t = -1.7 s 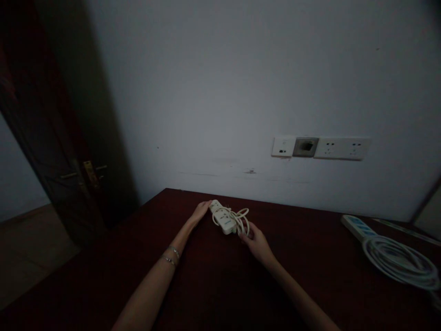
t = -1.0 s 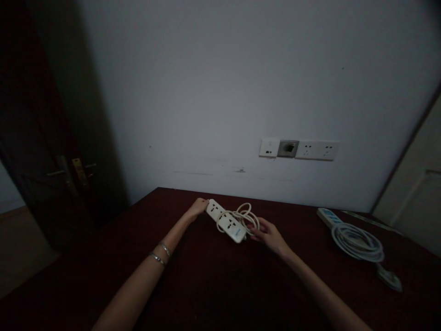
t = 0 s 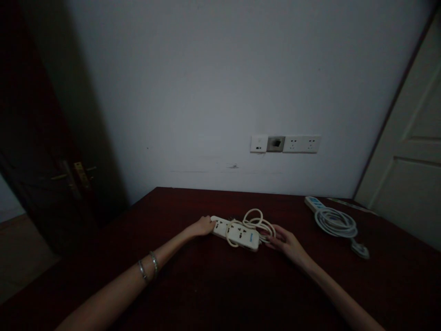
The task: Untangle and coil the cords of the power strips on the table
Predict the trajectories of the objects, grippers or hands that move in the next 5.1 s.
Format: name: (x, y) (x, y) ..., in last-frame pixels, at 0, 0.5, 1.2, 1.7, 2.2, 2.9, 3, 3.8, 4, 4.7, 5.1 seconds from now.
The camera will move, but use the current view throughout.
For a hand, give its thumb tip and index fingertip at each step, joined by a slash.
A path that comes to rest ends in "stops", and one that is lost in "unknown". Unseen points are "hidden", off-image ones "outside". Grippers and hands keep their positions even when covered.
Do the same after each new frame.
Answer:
cream power strip with cord and plug: (236, 234) (235, 234) (236, 233) (235, 234) (240, 232) (243, 233) (242, 232) (245, 232) (246, 233) (246, 233) (245, 229)
left hand: (217, 222)/(214, 227) (226, 209)/(227, 208) (234, 226)/(233, 212) (233, 228)/(232, 208) (235, 227)/(237, 203) (237, 228)/(237, 203) (237, 231)/(236, 204) (245, 227)/(236, 222) (246, 228)/(236, 222) (247, 229)/(236, 223) (244, 226)/(236, 224)
right hand: (267, 236)/(264, 230) (268, 238)/(263, 233) (280, 237)/(272, 220) (246, 227)/(244, 227) (254, 226)/(252, 226) (256, 225)/(253, 225) (256, 223)/(253, 223) (254, 222)/(256, 224) (254, 222)/(256, 225) (259, 226)/(258, 224) (255, 219)/(255, 219)

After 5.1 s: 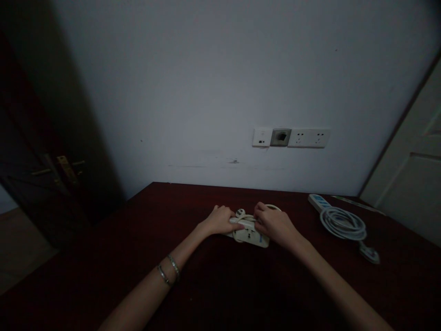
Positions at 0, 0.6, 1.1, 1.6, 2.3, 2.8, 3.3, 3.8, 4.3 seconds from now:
cream power strip with cord and plug: (246, 232) (242, 231) (240, 234) (237, 234) (236, 229) stops
left hand: (245, 229)/(236, 225) (238, 225)/(233, 220) (235, 227)/(233, 220) (233, 221)/(231, 220) (233, 212)/(228, 213) (233, 211)/(228, 210) (232, 209)/(228, 210) stops
right hand: (257, 221)/(258, 221) (252, 216)/(253, 217) (254, 218)/(255, 221) (256, 226)/(258, 227) (258, 222)/(251, 219) (257, 218)/(253, 213) (257, 217)/(250, 214) stops

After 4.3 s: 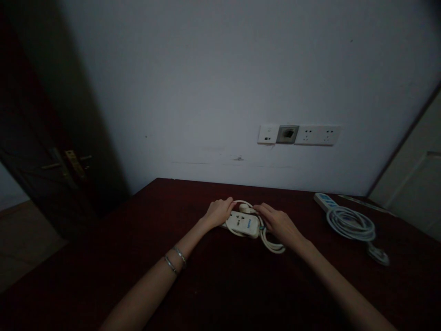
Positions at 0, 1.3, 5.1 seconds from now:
cream power strip with cord and plug: (240, 222) (237, 217) (217, 226)
left hand: (236, 204)/(231, 206) (230, 201)/(228, 206) (218, 202)/(214, 208)
right hand: (261, 216)/(252, 210) (271, 206)/(266, 202) unknown

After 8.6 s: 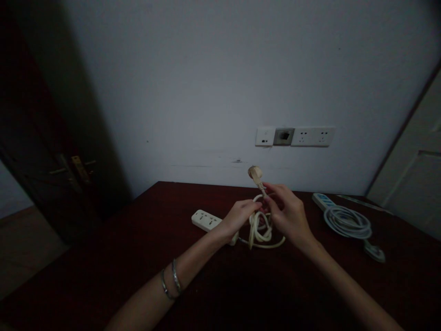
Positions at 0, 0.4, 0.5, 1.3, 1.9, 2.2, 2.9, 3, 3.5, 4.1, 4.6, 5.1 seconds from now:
left hand: (261, 205)/(263, 213) (262, 208)/(266, 210) (261, 204)/(264, 208) (239, 190)/(247, 194) (248, 195)/(252, 200) (250, 200)/(255, 205) (246, 195)/(249, 197) (243, 192)/(246, 196) (240, 190)/(243, 194) (243, 197)/(246, 198) (248, 201)/(249, 203) (248, 203)/(250, 203)
right hand: (268, 197)/(260, 184) (268, 196)/(261, 184) (267, 197)/(263, 184) (261, 203)/(256, 196) (264, 197)/(262, 194) (262, 199)/(260, 197) (260, 200)/(254, 200) (259, 202)/(251, 201) (262, 206)/(254, 207) (269, 201)/(257, 203) (265, 195)/(254, 198) (266, 191)/(260, 200)

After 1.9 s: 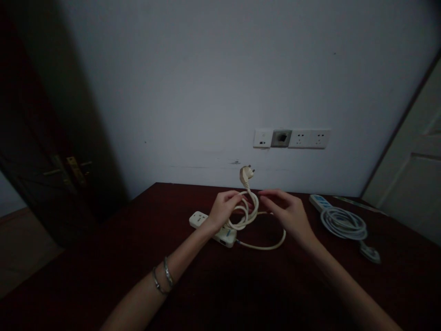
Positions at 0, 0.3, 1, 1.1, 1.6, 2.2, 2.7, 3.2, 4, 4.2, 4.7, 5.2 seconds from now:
left hand: (245, 195)/(249, 201) (247, 201)/(252, 206) (243, 195)/(247, 198) (240, 193)/(243, 197) (237, 190)/(240, 195) (240, 198)/(243, 198) (245, 202)/(246, 204) (245, 204)/(247, 204) (253, 205)/(256, 210) (246, 200)/(243, 208) (241, 194)/(239, 204) (241, 193)/(238, 204)
right hand: (261, 198)/(259, 195) (258, 199)/(257, 198) (257, 201)/(251, 201) (256, 203)/(248, 202) (259, 206)/(251, 207) (266, 202)/(254, 204) (261, 196)/(251, 199) (263, 192)/(257, 201) (276, 182)/(269, 191) (276, 182)/(268, 190) (268, 203)/(256, 205) (265, 216)/(268, 222)

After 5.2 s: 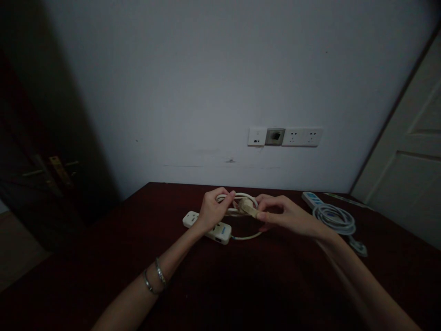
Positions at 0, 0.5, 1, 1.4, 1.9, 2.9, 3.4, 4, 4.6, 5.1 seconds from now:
left hand: (235, 193)/(231, 204) (234, 192)/(230, 204) (237, 194)/(233, 206) (248, 209)/(243, 218) (223, 188)/(223, 197) (230, 194)/(231, 202) (229, 193)/(231, 205) (233, 194)/(238, 200) (268, 241)/(272, 245) (219, 186)/(220, 199)
right hand: (258, 216)/(261, 222) (251, 212)/(264, 219) (246, 206)/(259, 214) (253, 202)/(265, 203) (258, 192)/(260, 198) (252, 199)/(251, 199) (259, 195)/(258, 198) (275, 188)/(276, 190) (298, 183)/(305, 185) (295, 178)/(293, 179)

